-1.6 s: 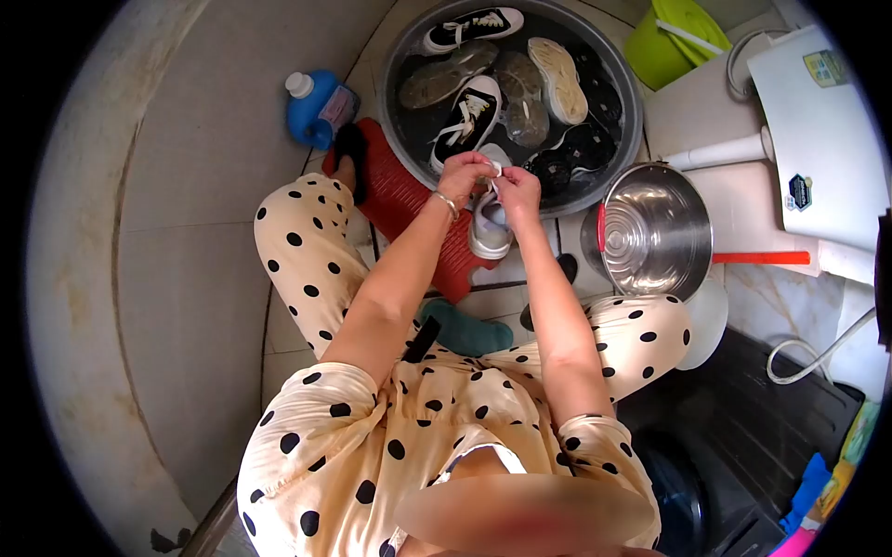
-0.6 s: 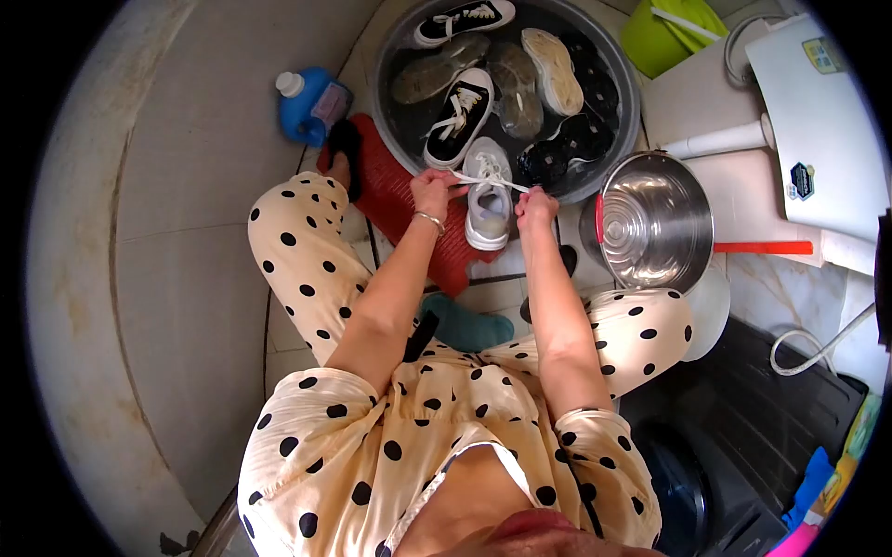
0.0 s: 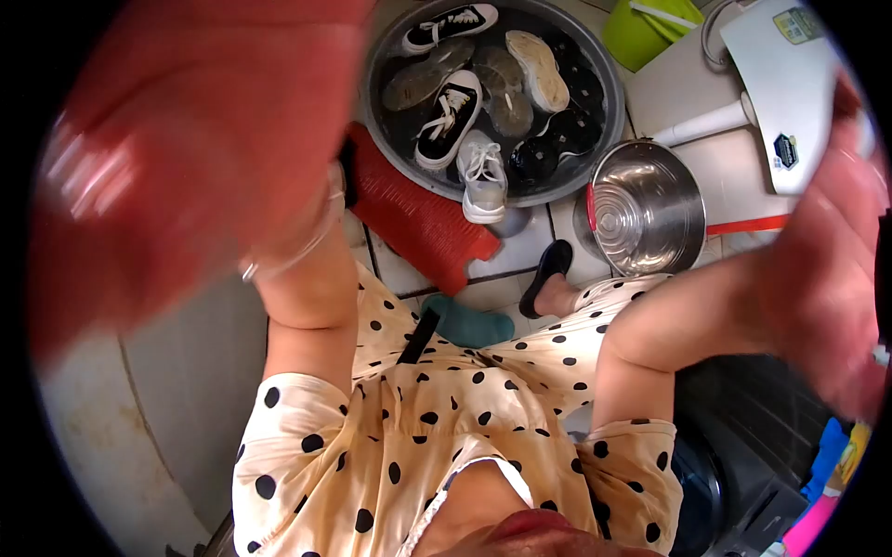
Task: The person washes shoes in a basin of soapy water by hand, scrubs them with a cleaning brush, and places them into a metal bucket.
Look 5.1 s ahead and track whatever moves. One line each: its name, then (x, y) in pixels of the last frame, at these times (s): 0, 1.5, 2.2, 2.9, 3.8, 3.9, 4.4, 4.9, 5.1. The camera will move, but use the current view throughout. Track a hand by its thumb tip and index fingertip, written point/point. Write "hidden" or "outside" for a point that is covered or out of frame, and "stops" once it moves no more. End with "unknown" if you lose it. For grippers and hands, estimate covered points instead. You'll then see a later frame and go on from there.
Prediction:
white and grey sneaker: (482, 177) (480, 160) (557, 106) (527, 58) (478, 127) (474, 134) (504, 112) (510, 107) (510, 66)
left hand: (338, 1)/outside (499, 204)/(493, 189) (488, 184)/(502, 156) (487, 87)/(508, 77) (462, 148)/(463, 150) (460, 148)/(460, 151) (491, 88)/(488, 75) (487, 84)/(499, 69) (464, 85)/(454, 84)

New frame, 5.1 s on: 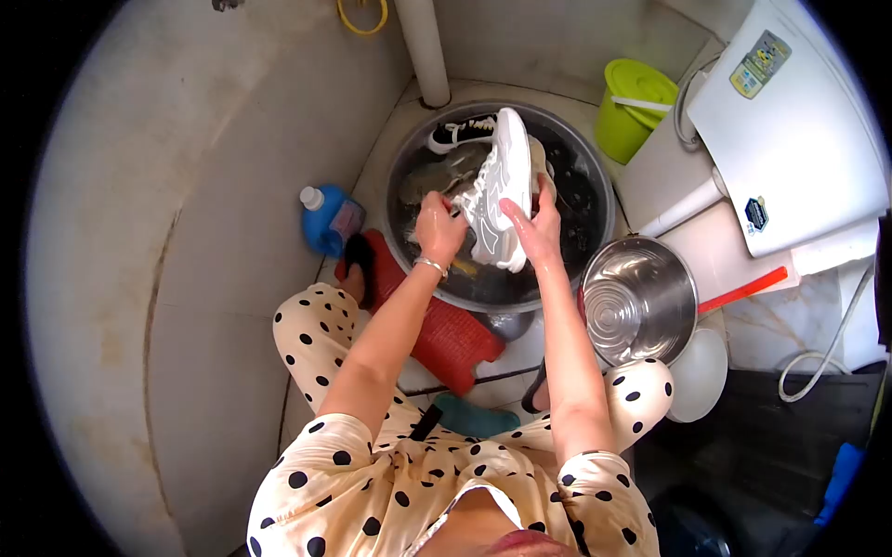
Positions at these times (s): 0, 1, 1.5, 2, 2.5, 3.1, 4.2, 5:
white and grey sneaker: (502, 189) (480, 274) (494, 221) (480, 158) (476, 150) (474, 157) (557, 174) (631, 282)
left hand: (463, 208)/(455, 207) (461, 270)/(460, 262) (482, 208)/(478, 206) (467, 180)/(490, 179) (458, 145)/(485, 143) (469, 153)/(498, 158) (520, 198)/(539, 203) (627, 288)/(628, 290)
right hand: (504, 203)/(532, 179) (485, 242)/(496, 250) (513, 215)/(492, 214) (484, 188)/(492, 127) (477, 187)/(463, 122) (493, 192)/(484, 127) (566, 206)/(578, 153) (652, 277)/(658, 272)

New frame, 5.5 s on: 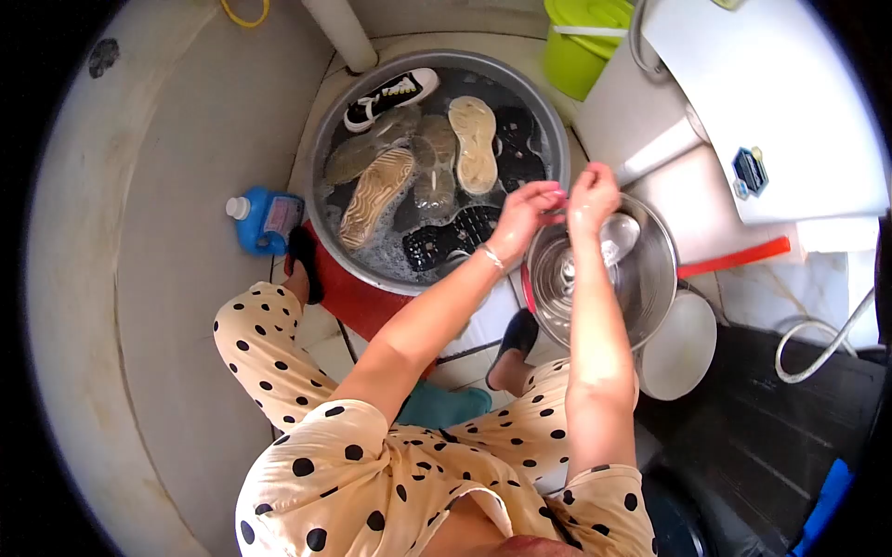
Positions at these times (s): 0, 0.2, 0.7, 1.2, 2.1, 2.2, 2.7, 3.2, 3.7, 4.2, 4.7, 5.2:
white and grey sneaker: (474, 143) (474, 141) (479, 155) (464, 177) (458, 189) (456, 190) (449, 203) (433, 257) (434, 263) (431, 256) (432, 251) (434, 248)
left hand: (553, 198)/(558, 186) (477, 200)/(475, 175) (441, 220)/(444, 198) (423, 175)/(434, 178) (426, 193)/(426, 177) (413, 198)/(420, 190) (415, 189)/(418, 174) (402, 278)/(405, 251) (431, 241)/(435, 238) (423, 227)/(427, 233) (421, 230)/(423, 226) (428, 228)/(428, 220)
right hand: (590, 171)/(591, 167) (482, 172)/(497, 155) (450, 189)/(479, 165) (473, 185)/(454, 185) (439, 209)/(447, 212) (439, 204)/(440, 206) (455, 190)/(451, 196) (438, 256)/(446, 254) (431, 226)/(432, 218) (440, 228)/(445, 228) (438, 226)/(438, 228) (438, 228)/(435, 231)

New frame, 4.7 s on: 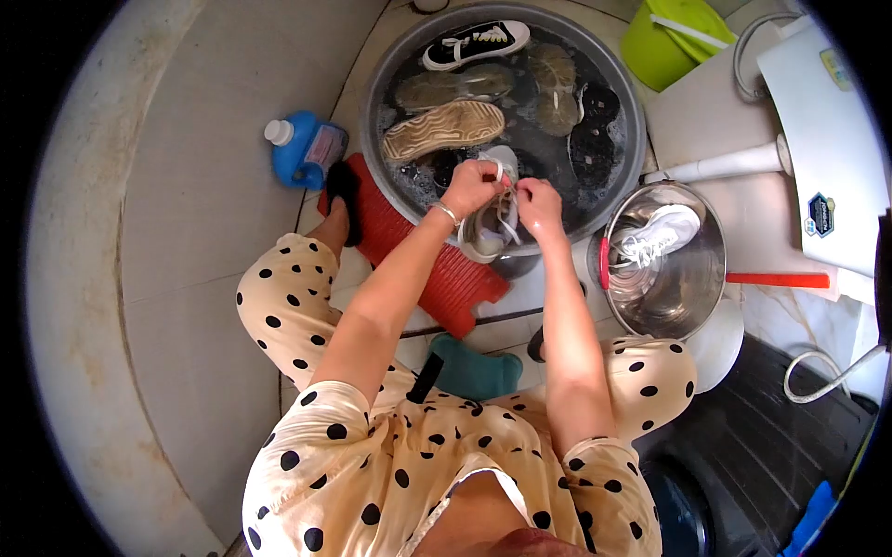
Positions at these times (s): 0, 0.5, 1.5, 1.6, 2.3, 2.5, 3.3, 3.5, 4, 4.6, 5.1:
left hand: (502, 188)/(504, 183) (511, 187)/(512, 178) (502, 180)/(502, 183) (501, 177)/(502, 176) (494, 159)/(504, 162) (491, 164)/(500, 166) (501, 177)/(505, 176) stops
right hand: (519, 185)/(517, 188) (519, 188)/(515, 191) (548, 174)/(547, 176) (549, 179)/(547, 179) (517, 169)/(515, 167) (513, 165)/(510, 161) (507, 187)/(508, 184) (503, 191)/(505, 186) (506, 187)/(507, 183) (511, 191)/(509, 183) (514, 188)/(511, 183)

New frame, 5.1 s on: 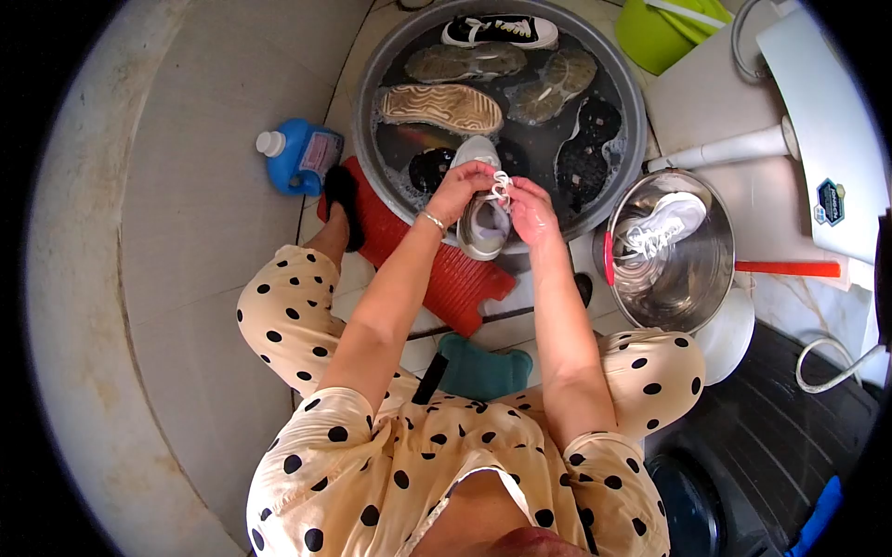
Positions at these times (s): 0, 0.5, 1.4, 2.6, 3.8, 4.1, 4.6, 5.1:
white and grey sneaker: (481, 201) (480, 201) (481, 201) (480, 201) (480, 197) (481, 197) (479, 197) (501, 183)
left hand: (492, 180)/(496, 175) (500, 172)/(506, 172) (487, 178)/(495, 171) (489, 185)/(490, 178) (490, 188)/(488, 183) (485, 188)/(481, 183) (461, 200)/(455, 191) (480, 189)/(478, 178)
right hand: (510, 185)/(507, 180) (501, 183)/(502, 178) (510, 183)/(509, 174) (501, 189)/(504, 181) (502, 186)/(500, 184) (514, 186)/(514, 182) (527, 197)/(539, 189) (507, 206)/(516, 209)

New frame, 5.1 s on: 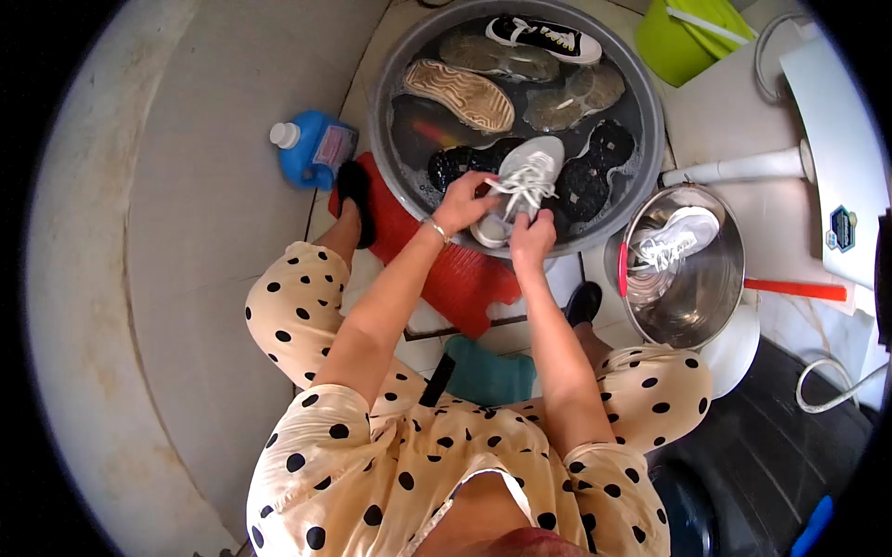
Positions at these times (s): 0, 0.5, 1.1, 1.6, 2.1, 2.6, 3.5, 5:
white and grey sneaker: (519, 189) (526, 164) (534, 154) (515, 223) (506, 230) (505, 208) (476, 231) (507, 190)
yellow and red scrub brush: (433, 134) (429, 120) (446, 158) (485, 227) (535, 255) (538, 220) (540, 202) (525, 192)
left hand: (498, 194)/(496, 183) (438, 150)/(449, 132) (482, 132)/(470, 152) (494, 235)/(482, 214) (517, 232)/(500, 236) (485, 204)/(492, 202) (455, 212)/(469, 216) (485, 160)/(519, 165)
right hand: (523, 213)/(532, 216) (529, 189)/(540, 189) (546, 157)/(543, 170) (495, 242)/(499, 246) (519, 239)/(516, 233) (523, 220)/(521, 219) (536, 207)/(539, 203) (533, 201)/(525, 212)

